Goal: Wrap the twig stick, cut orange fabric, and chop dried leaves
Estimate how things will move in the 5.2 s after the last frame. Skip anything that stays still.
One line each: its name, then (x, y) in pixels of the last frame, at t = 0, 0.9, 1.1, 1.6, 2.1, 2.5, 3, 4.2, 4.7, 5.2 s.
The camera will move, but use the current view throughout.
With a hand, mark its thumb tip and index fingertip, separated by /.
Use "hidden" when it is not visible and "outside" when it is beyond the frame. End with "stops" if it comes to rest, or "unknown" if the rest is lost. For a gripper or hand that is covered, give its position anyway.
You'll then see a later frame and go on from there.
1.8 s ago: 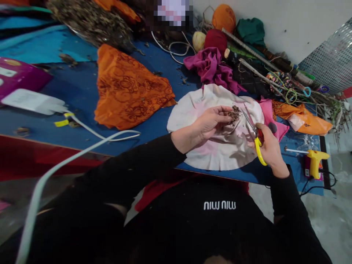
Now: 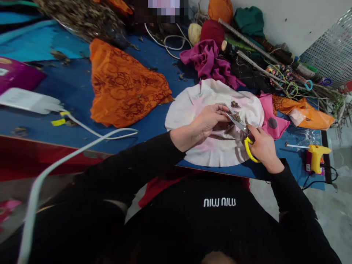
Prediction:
scissors with yellow and red handles: (245, 133) (248, 131) (249, 130) (247, 131) (245, 132) (245, 133) (245, 133) (260, 138) (255, 129) (256, 130)
left hand: (231, 120)/(228, 112) (230, 115)/(229, 108) (228, 110)/(226, 103) (230, 115)/(230, 111) (230, 118)/(229, 112) (220, 107)/(225, 104) (216, 90)/(225, 104) unknown
right hand: (249, 139)/(246, 126) (243, 136)/(248, 122) (243, 137)/(249, 122) (242, 136)/(248, 123) (242, 138)/(246, 126) (248, 138)/(247, 126) (248, 137)/(246, 125) (256, 143)/(258, 128) (255, 135)/(263, 125) (255, 135)/(261, 127)

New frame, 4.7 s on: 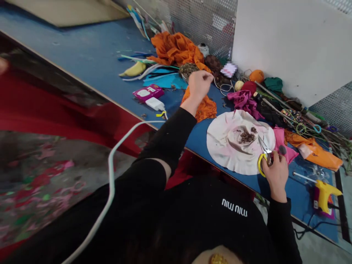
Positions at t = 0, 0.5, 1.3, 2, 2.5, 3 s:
large clump of dried leaves: (187, 71) (187, 71) (187, 71) (193, 74) (194, 79) (196, 85)
left hand: (209, 77)/(212, 78) (178, 84)/(176, 87) (183, 65)/(185, 63) (186, 77)/(186, 78) unknown

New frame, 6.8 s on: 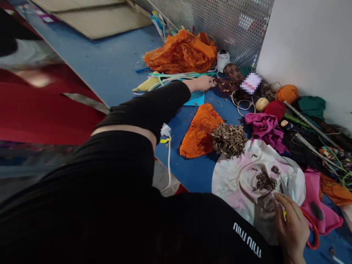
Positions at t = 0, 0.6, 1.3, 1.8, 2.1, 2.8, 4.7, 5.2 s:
dark brown patterned fabric: (225, 85) (225, 85) (225, 85) (225, 85) (223, 94) hidden (218, 76) (218, 76)
handful of loose dried leaves: hidden (195, 90) (192, 89) hidden hidden hidden (207, 84) hidden
left hand: (220, 87)/(215, 89) (211, 80)/(203, 93) (207, 80)/(203, 88) (207, 79)/(209, 88) (215, 97)/(218, 91) unknown
right hand: (275, 203)/(274, 197) (272, 201)/(271, 195) (268, 201)/(267, 195) (266, 199)/(265, 193) (265, 201)/(263, 195) (264, 201)/(262, 196) (264, 199)/(262, 195) (262, 198)/(261, 193)

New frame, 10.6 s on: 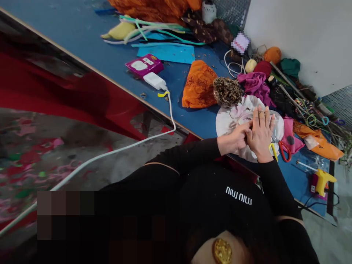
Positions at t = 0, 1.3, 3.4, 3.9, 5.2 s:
left hand: (256, 119)/(261, 116) (260, 117)/(260, 124) (257, 120)/(262, 126) (254, 117)/(258, 124) unknown
right hand: (247, 125)/(254, 108) (265, 123)/(263, 124) (257, 128)/(253, 129) (251, 137)/(250, 126) (253, 134)/(255, 121)

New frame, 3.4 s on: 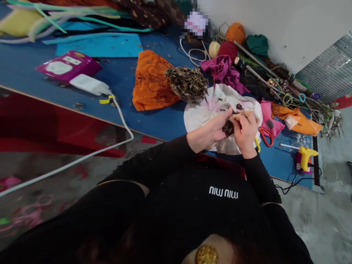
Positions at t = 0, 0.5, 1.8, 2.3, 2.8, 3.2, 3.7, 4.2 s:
scissors with yellow and red handles: (261, 133) (261, 133) (261, 133) (261, 133) (261, 133) (254, 130) (256, 132) (260, 134)
handful of loose dried leaves: (228, 128) (227, 125) (231, 121) (229, 129) (228, 129) (224, 120) stops
right hand: (232, 118)/(229, 119) (227, 129)/(224, 117) (230, 125)/(229, 110) (234, 124)/(230, 117) (234, 124)/(229, 117) (247, 130)/(250, 119) (256, 138)/(261, 125) (261, 137)/(262, 129)

